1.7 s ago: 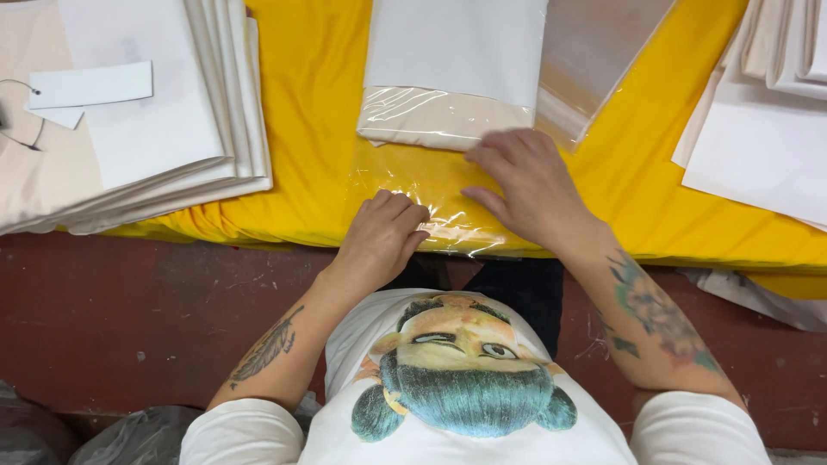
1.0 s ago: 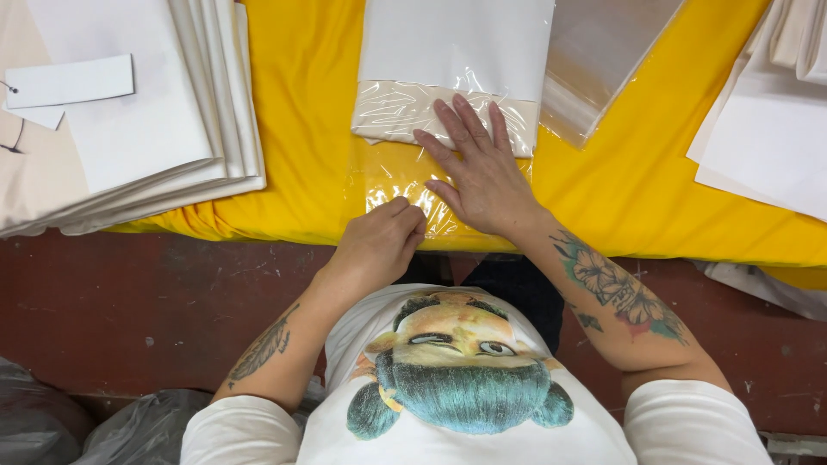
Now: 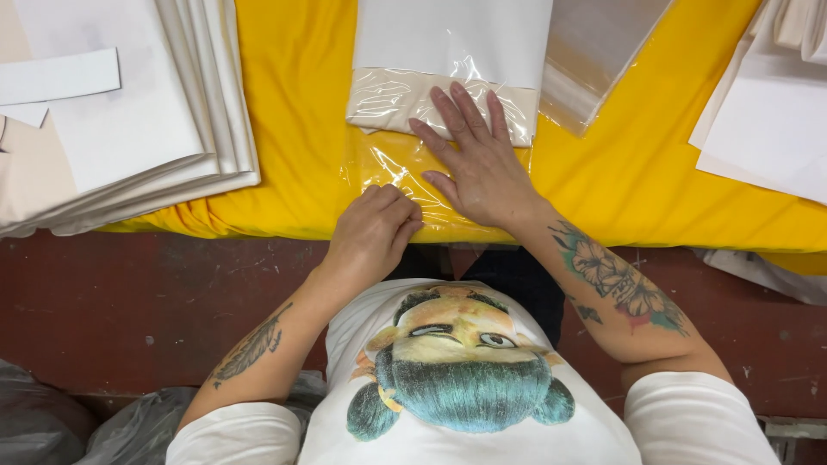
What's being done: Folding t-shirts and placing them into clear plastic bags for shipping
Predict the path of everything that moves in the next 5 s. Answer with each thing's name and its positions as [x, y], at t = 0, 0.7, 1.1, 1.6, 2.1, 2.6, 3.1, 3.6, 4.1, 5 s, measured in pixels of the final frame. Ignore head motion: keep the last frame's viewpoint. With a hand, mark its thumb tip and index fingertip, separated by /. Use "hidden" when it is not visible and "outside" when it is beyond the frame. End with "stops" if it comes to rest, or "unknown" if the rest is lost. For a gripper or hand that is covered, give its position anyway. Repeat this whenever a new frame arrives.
left hand: [418, 217]/[413, 222] [409, 259]/[411, 271] [303, 302]/[305, 298] [329, 264]/[333, 257] [349, 239]/[358, 235] [444, 137]/[450, 108] [527, 44]/[515, 34] [513, 111]/[527, 87] [362, 206]/[383, 189] [354, 136]/[360, 138]
right hand: [422, 172]/[410, 121] [420, 170]/[407, 119] [465, 152]/[427, 117] [519, 190]/[504, 166] [528, 208]/[524, 205] [517, 229]/[514, 179] [514, 229]/[524, 174] [511, 221]/[514, 166] [528, 204]/[511, 184] [557, 121]/[548, 129]

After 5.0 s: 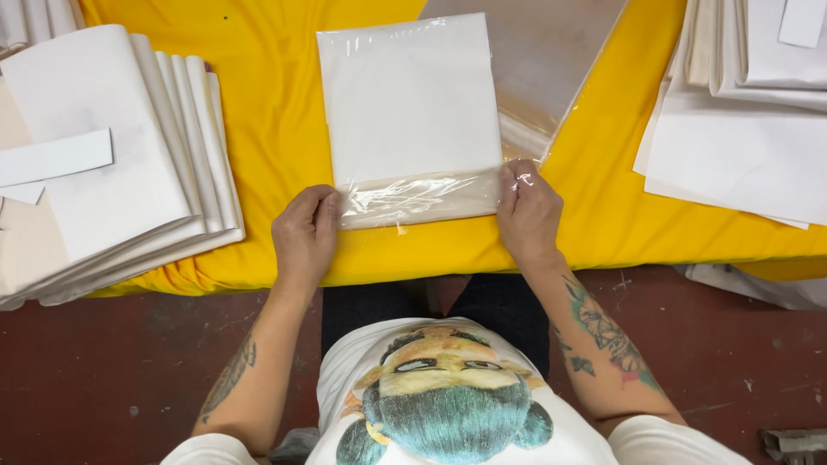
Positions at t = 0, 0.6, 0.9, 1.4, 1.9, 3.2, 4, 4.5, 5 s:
folded t-shirt in clear bag: [411, 123] [421, 115] [422, 114] [422, 107] [421, 109] outside outside stops
folded cream t-shirt with paper insert: [67, 161] [67, 161] [67, 161] [67, 161] [67, 161] [67, 161] [67, 161] [67, 161] [15, 163]
left hand: [330, 192]/[335, 194] [432, 248]/[447, 220] [451, 199]/[447, 158] [427, 173]/[408, 133] [414, 167]/[407, 134] [237, 52]/[221, 27] [339, 11]/outside outside outside
right hand: [511, 166]/[505, 173] [517, 159]/[511, 164] [521, 159]/[517, 161] [519, 155]/[531, 156] [425, 177]/[425, 141] [434, 50]/[456, 16] [433, 49]/[451, 22] [279, 114]/[263, 102] [89, 198]/[107, 151]

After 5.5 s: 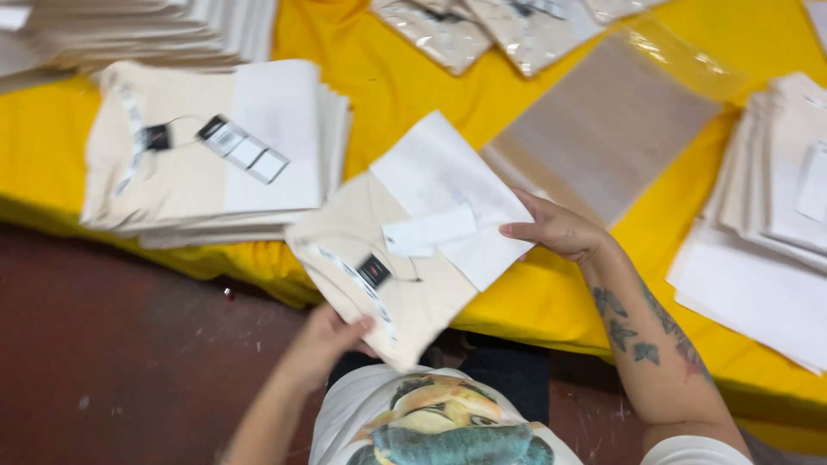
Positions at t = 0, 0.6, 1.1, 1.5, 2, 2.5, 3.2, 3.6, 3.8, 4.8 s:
folded cream t-shirt with paper insert: [411, 239] [454, 248] [454, 248] [454, 248] [454, 248] [454, 248] [454, 248] [450, 256] [454, 256] [498, 270]
clear plastic bag: [607, 129] [603, 121] [596, 123] [595, 129] [599, 125] [596, 119] [570, 113] [578, 126] [581, 130] [551, 131]
left hand: [372, 320]/[373, 307] [484, 261]/[483, 252] [584, 130]/[562, 130] [529, 103]/[524, 54] [609, 119]/[605, 125] [556, 95]/[557, 67] [450, 123]/[457, 117] [456, 139]/[457, 141] [454, 133]/[455, 134] [445, 186]/[454, 174]
right hand: [497, 228]/[486, 193] [538, 174]/[540, 172] [622, 133]/[606, 137] [684, 137]/[659, 139] [655, 126]/[636, 135] [617, 127]/[594, 139] [557, 185]/[580, 166] [565, 211]/[564, 207] [559, 227]/[591, 221] [562, 222]/[578, 202]

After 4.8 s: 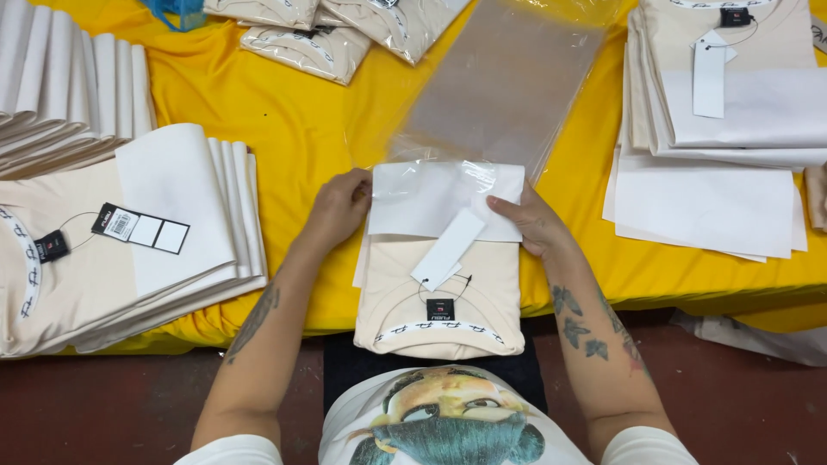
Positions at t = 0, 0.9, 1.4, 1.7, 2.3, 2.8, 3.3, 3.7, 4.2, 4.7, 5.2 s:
folded cream t-shirt with paper insert: [442, 261] [417, 276] [414, 277] [410, 269] [419, 246] stops
clear plastic bag: [459, 110] [414, 129] [395, 125] [383, 144] [383, 140] [374, 148] [372, 154] [367, 146] [371, 142] [374, 153] [414, 195]
left hand: [369, 197]/[373, 183] [440, 206]/[448, 178] [434, 233]/[448, 212] [370, 233]/[366, 206] [350, 229]/[352, 215] [354, 263]/[338, 238] [349, 259]/[328, 235] [341, 232]/[345, 218] [372, 212]/[375, 209] [375, 242]/[376, 242] [377, 322]/[379, 321]
right hand: [481, 198]/[496, 172] [439, 206]/[446, 171] [448, 216]/[446, 191] [461, 212]/[470, 192] [459, 222]/[491, 188] [501, 227]/[495, 214] [495, 230]/[489, 236] [486, 213]/[486, 195] [447, 208]/[448, 190] [467, 208]/[464, 208] [474, 301]/[475, 305]

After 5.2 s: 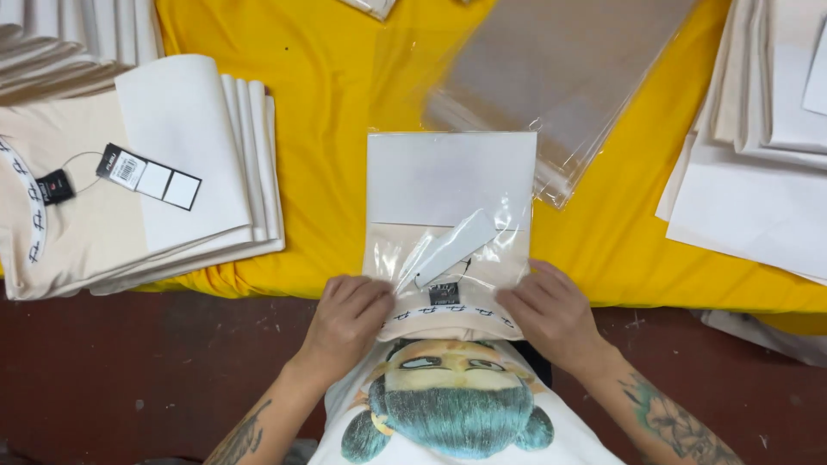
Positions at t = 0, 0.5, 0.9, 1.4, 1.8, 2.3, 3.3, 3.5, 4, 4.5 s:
folded cream t-shirt with paper insert: [448, 235] [452, 220] [454, 224] [467, 225] [463, 228] [461, 227] [470, 187] [471, 187] [499, 103] [429, 130]
clear plastic bag: [450, 174] [458, 194] [465, 174] [477, 170] [469, 192] [466, 201] [471, 191] [474, 191] [510, 116] [428, 134]
left hand: [392, 305]/[394, 302] [381, 313]/[383, 300] [439, 253]/[427, 228] [411, 235]/[410, 226] [415, 234]/[419, 221] [450, 326]/[460, 293] [468, 281]/[502, 248] [459, 271]/[493, 235] [467, 205]/[450, 155] [409, 170]/[434, 168]
right hand: [499, 296]/[498, 298] [473, 266]/[480, 265] [495, 213]/[497, 214] [494, 228]/[491, 233] [455, 283]/[463, 281] [466, 284]/[473, 280] [491, 306]/[490, 308] [501, 300]/[498, 304] [369, 330]/[383, 325] [481, 247]/[517, 215]

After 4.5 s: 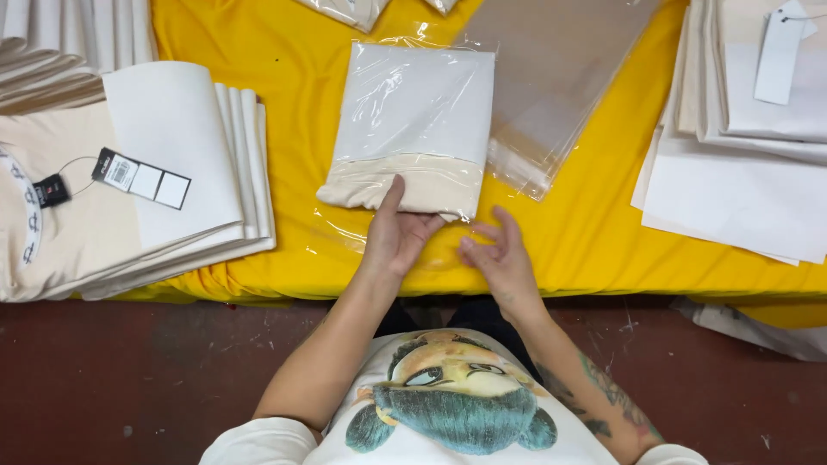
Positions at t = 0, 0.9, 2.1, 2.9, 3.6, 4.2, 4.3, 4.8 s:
folded cream t-shirt with paper insert: [411, 132] [432, 155] [440, 183] [437, 151] [434, 158] [420, 167] [416, 163] [416, 158]
clear plastic bag: [411, 137] [431, 162] [432, 191] [432, 164] [431, 172] [417, 180] [414, 179] [415, 173]
left hand: [394, 170]/[418, 170] [390, 200]/[407, 193] [320, 175]/[329, 177] [345, 222]/[346, 227] [420, 194]/[428, 167] [386, 212]/[395, 187] [371, 245]/[385, 213] [398, 241]/[407, 232]
right hand: [463, 240]/[498, 211] [456, 294]/[456, 306] [380, 229]/[388, 171] [405, 264]/[400, 223] [478, 259]/[478, 217] [445, 280]/[449, 247] [431, 279]/[421, 250] [419, 252]/[414, 235]

